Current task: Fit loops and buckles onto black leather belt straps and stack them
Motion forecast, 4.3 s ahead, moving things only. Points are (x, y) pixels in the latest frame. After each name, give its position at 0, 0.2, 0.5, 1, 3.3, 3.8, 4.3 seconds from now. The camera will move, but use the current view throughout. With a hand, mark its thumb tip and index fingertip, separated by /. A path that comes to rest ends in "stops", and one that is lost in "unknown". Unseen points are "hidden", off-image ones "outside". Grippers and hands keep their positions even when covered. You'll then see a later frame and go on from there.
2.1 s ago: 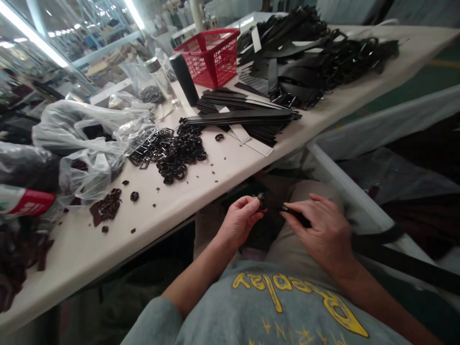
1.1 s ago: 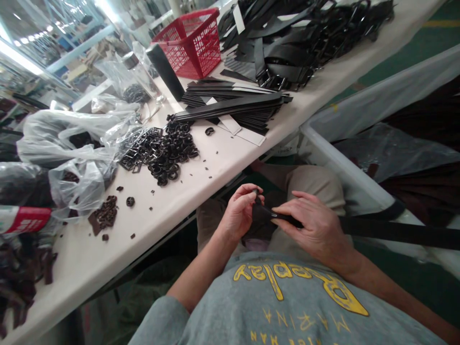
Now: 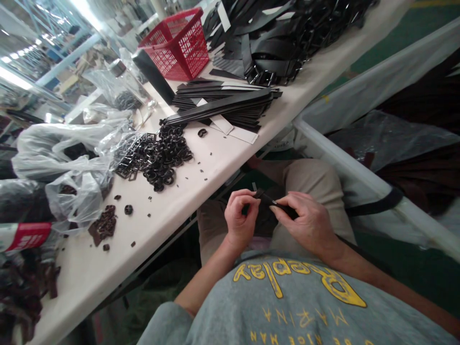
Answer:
black leather keeper loop: (257, 196) (258, 194) (259, 197) (268, 200) hidden hidden hidden
metal belt buckle: hidden hidden hidden hidden hidden (153, 210) (159, 218)
left hand: (259, 201)/(257, 204) (258, 198)/(251, 198) (256, 194)/(250, 190) (267, 206)/(261, 197) (140, 178)/(140, 178) (166, 218)/(158, 210) (160, 224)/(162, 225)

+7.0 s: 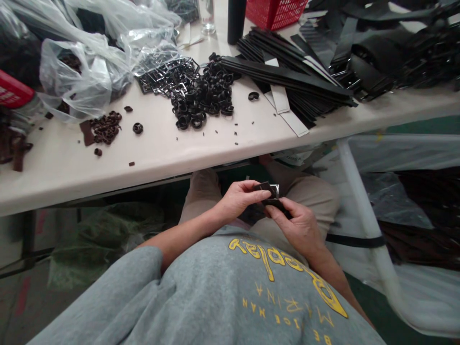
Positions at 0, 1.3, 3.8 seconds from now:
black leather belt strap: (281, 207) (280, 210) (279, 193)
left hand: (273, 193)/(266, 194) (273, 195)/(270, 196) (262, 221)/(254, 223)

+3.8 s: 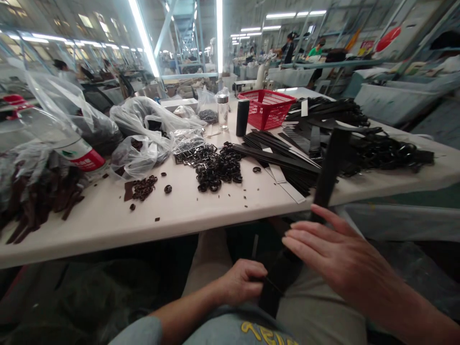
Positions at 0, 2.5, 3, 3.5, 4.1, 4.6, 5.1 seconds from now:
black leather belt strap: (289, 261) hidden hidden hidden (263, 236) (266, 236) (266, 240)
black leather keeper loop: hidden (185, 182) (185, 186) (183, 187) (201, 193) (255, 235) (261, 239)
black leather keeper loop: hidden (187, 186) (182, 198) stops
left hand: (276, 295)/(269, 298) (188, 190)/(187, 192) (182, 186)/(182, 184) (177, 191)/(184, 189) (201, 197)/(200, 199) (255, 238)/(251, 242) (260, 244)/(256, 235)

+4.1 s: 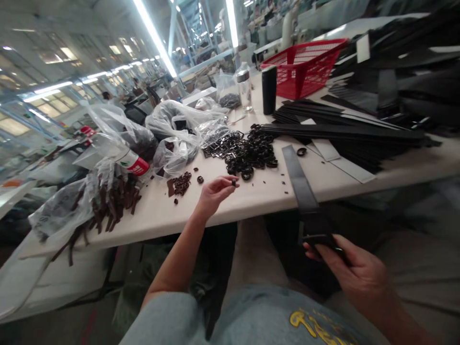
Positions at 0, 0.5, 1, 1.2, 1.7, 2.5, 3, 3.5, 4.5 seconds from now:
black leather belt strap: (315, 225) (320, 226) (321, 231) (320, 231) (317, 233) (313, 233) (319, 232) (316, 230) (320, 234)
metal belt buckle: (321, 244) hidden hidden hidden hidden hidden hidden hidden (352, 290)
black leather keeper loop: (234, 183) (304, 224) (313, 229) (315, 230) (320, 241) (309, 245) (313, 220) (320, 235) (324, 241)
left hand: (235, 187)/(234, 190) (305, 229)/(300, 233) (313, 235)/(305, 224) (316, 236)/(310, 226) (321, 248)/(316, 239) (313, 252)/(320, 256) (293, 219)/(297, 221) (318, 226)/(329, 226) (329, 254)/(322, 228)
right hand: (317, 244)/(309, 244) (320, 241)/(321, 251) (320, 242)/(323, 255) (321, 242)/(324, 254) (315, 247)/(314, 255) (311, 251)/(307, 254) (324, 246)/(317, 251) (328, 248)/(315, 244) (335, 249)/(315, 248)

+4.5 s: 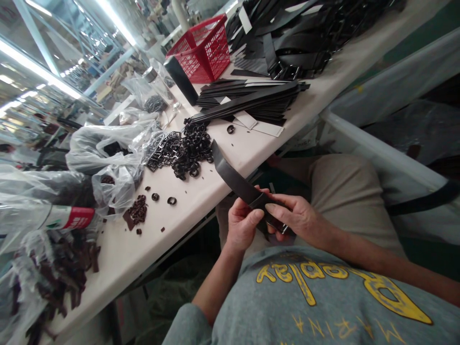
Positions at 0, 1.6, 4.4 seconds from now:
black leather belt strap: (253, 196) (262, 180) (321, 198)
right hand: (261, 204)/(257, 208) (288, 192)/(277, 183) unknown

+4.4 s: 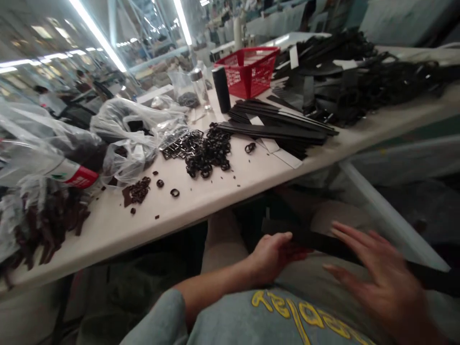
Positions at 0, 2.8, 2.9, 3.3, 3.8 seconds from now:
black leather belt strap: (323, 243) (290, 246) stops
black leather keeper loop: (175, 193) (199, 204) (227, 219) (250, 228) (253, 233)
left hand: (294, 234)/(302, 238) (202, 201)/(204, 196) (235, 219)/(230, 210) (261, 231)/(251, 223) (256, 232)/(258, 224)

